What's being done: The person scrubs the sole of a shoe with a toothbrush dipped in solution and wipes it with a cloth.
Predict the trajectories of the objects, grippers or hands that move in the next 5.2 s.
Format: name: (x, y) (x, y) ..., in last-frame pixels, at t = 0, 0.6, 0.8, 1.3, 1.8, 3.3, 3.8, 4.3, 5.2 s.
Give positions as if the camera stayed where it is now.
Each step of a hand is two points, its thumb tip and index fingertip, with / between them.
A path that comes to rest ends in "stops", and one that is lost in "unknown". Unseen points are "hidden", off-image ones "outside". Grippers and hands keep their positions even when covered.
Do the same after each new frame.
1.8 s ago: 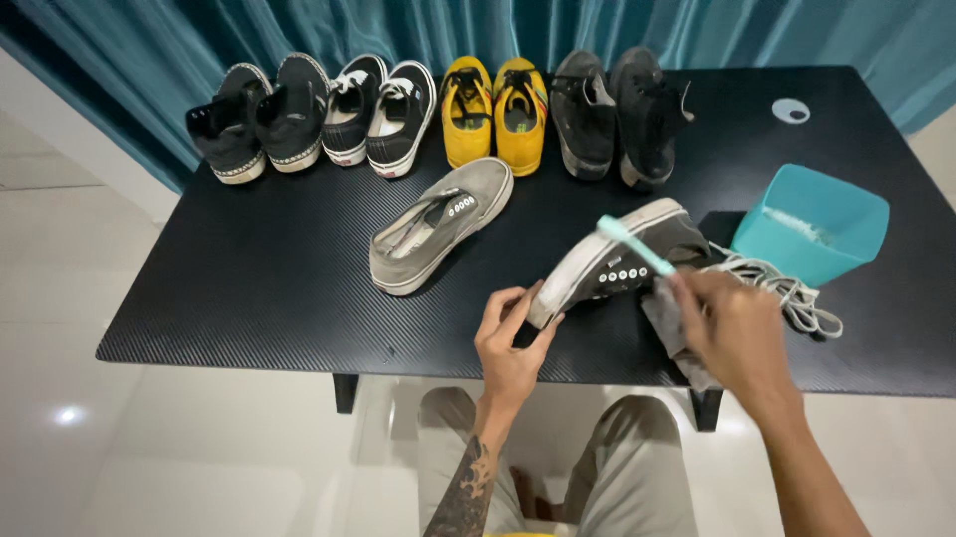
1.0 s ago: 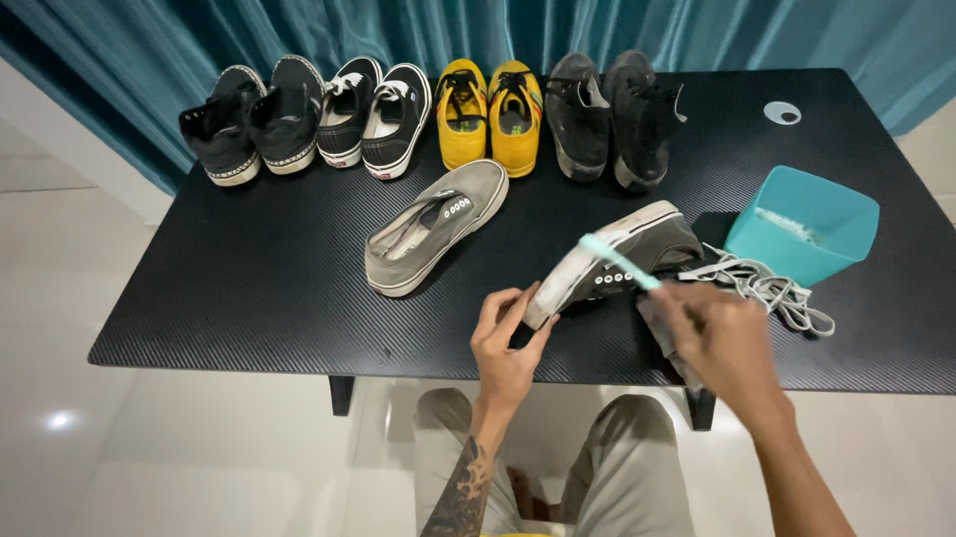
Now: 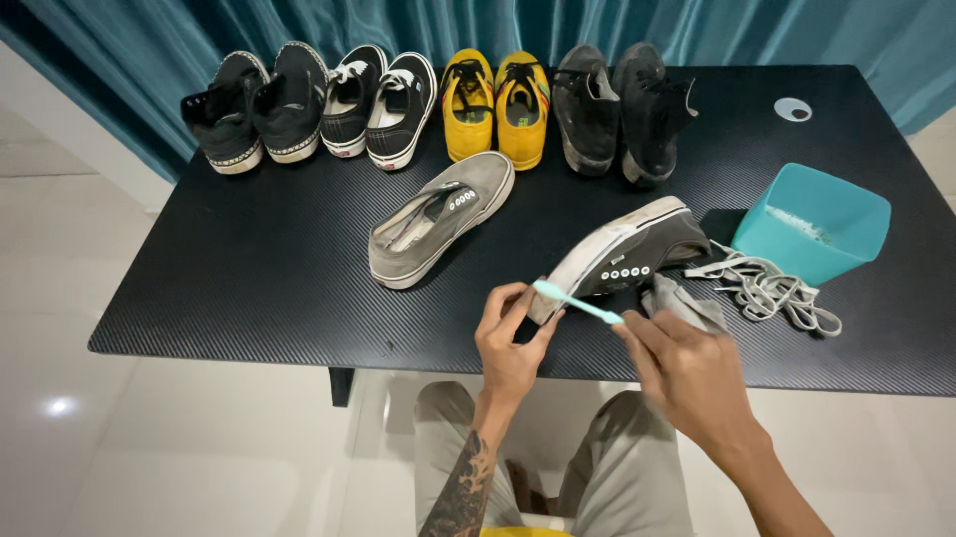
mint green toothbrush: (586, 307) (582, 309) (623, 261) (604, 276) (588, 298) (621, 272) (632, 263) (643, 247) (618, 263)
right hand: (621, 329)/(617, 323) (620, 331)/(616, 325) (650, 293)/(651, 298) (634, 305)/(640, 310) (623, 321)/(628, 334) (648, 303)/(648, 314) (657, 295)/(655, 295) (669, 275)/(668, 276) (649, 299)/(653, 304)

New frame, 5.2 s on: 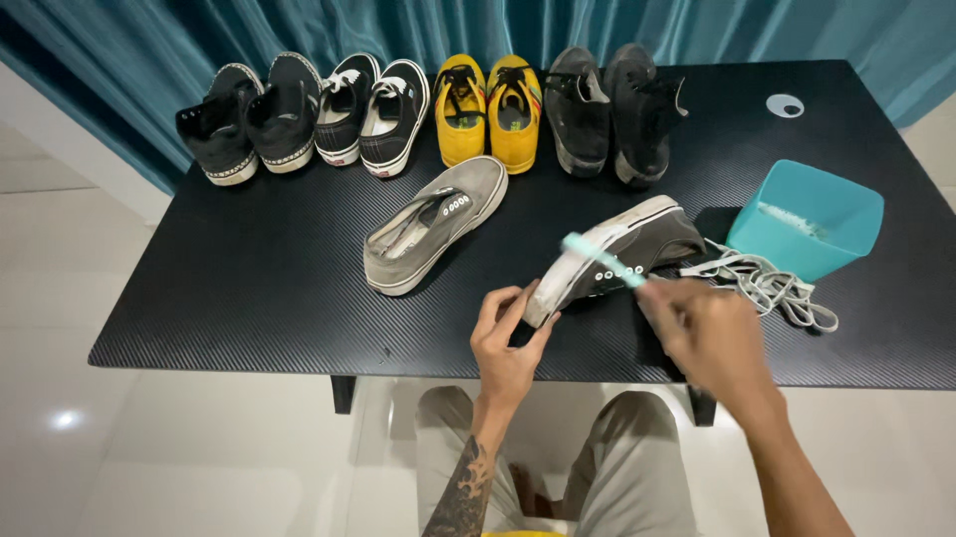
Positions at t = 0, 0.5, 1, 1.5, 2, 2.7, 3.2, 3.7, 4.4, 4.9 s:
mint green toothbrush: (612, 264) (614, 275) (625, 259) (599, 280) (584, 301) (599, 281) (632, 251) (600, 285) (627, 258) (597, 285)
right hand: (644, 299)/(648, 304) (642, 299)/(645, 304) (650, 286)/(647, 281) (632, 309)/(629, 306) (620, 323)/(617, 321) (632, 307)/(639, 319) (660, 284)/(659, 295) (629, 314)/(625, 313) (657, 291)/(656, 292) (629, 312)/(627, 313)

